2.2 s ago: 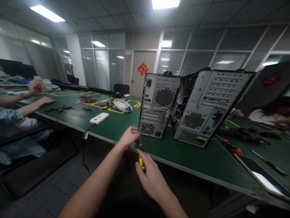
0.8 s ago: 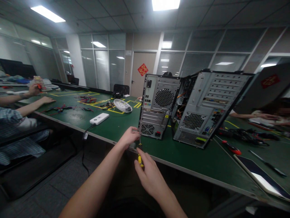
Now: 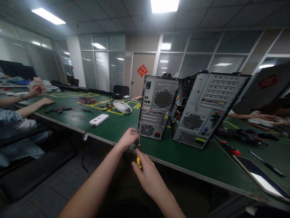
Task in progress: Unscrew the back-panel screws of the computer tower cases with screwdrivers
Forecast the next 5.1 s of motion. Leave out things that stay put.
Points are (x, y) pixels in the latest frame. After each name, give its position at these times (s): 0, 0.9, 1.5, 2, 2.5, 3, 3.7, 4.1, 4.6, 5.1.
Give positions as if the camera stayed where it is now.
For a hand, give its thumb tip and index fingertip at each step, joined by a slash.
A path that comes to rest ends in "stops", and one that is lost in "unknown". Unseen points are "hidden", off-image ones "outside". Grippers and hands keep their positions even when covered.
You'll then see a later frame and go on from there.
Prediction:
left hand: (140, 137)/(137, 131) (141, 137)/(137, 132) (141, 137)/(137, 132) (140, 137)/(137, 132) (140, 137)/(137, 132) (140, 137)/(138, 132) (141, 136)/(138, 132) (139, 133)/(137, 132) (138, 118)/(140, 120) (140, 119)/(143, 120)
right hand: (134, 162)/(134, 148) (132, 166)/(132, 151) (133, 166)/(131, 154) (133, 166)/(133, 154) (133, 165)/(133, 154) (133, 166)/(133, 154) (132, 166)/(132, 154) (134, 165)/(132, 154) (134, 164)/(132, 153) (134, 165)/(130, 156)

